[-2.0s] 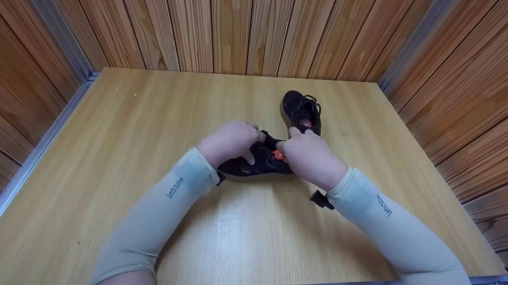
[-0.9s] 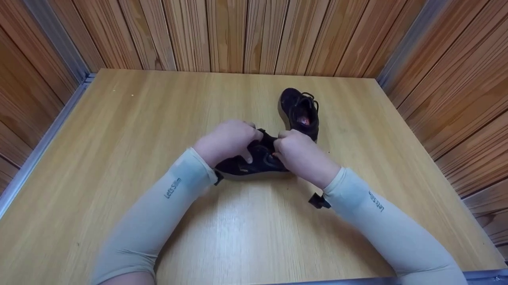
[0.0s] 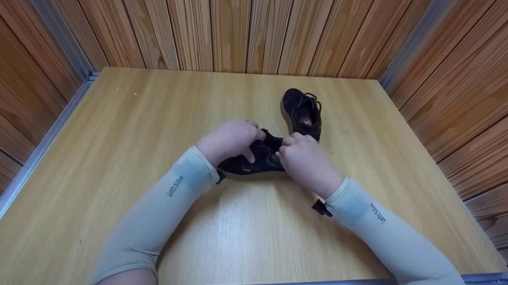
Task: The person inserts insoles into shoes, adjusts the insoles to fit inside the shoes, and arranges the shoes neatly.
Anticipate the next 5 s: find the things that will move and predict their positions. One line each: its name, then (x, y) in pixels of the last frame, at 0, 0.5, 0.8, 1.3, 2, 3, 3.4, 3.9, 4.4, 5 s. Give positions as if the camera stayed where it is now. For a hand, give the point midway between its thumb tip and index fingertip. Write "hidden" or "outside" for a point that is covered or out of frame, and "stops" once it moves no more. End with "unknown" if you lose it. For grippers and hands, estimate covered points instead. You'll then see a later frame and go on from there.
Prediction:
right hand: (284, 155) (279, 156) (279, 159) (280, 163) (282, 170) (281, 169) stops

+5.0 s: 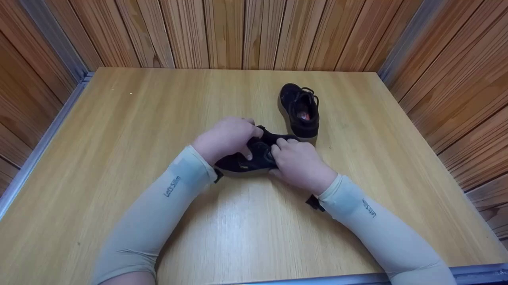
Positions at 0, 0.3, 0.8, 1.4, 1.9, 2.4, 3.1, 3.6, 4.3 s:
black lace-up sneaker: (257, 155) (258, 155) (258, 155) (258, 154) (258, 154) (259, 155) (260, 155) (261, 155) (254, 137)
left hand: (256, 153) (257, 154) (256, 153) (256, 153) (257, 153) (259, 152) (264, 152) (279, 154) (257, 143)
right hand: (277, 162) (277, 162) (277, 162) (277, 163) (278, 162) (289, 136) (300, 131) (300, 132) (299, 135)

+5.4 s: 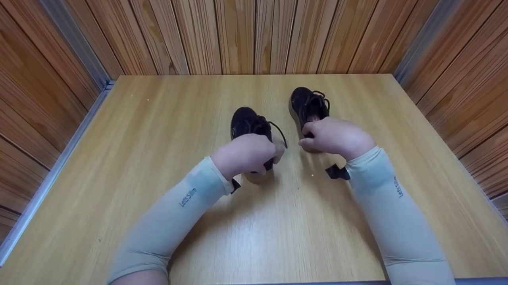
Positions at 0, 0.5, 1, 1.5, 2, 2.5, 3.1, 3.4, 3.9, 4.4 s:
black lace-up sneaker: (252, 139) (239, 122) (241, 123) (243, 124) (243, 126) (242, 125) (242, 125) (242, 125) (246, 126) (252, 126)
black lace-up sneaker: (310, 117) (310, 117) (310, 117) (309, 117) (307, 118) (287, 122) (286, 126) stops
left hand: (269, 166) (252, 149) (257, 145) (258, 145) (254, 131) (251, 142) (249, 148) (252, 146) (252, 150) (257, 153)
right hand: (307, 145) (305, 144) (308, 124) (310, 134) (302, 131) (284, 137) (294, 120) (305, 123) (304, 121) (304, 118)

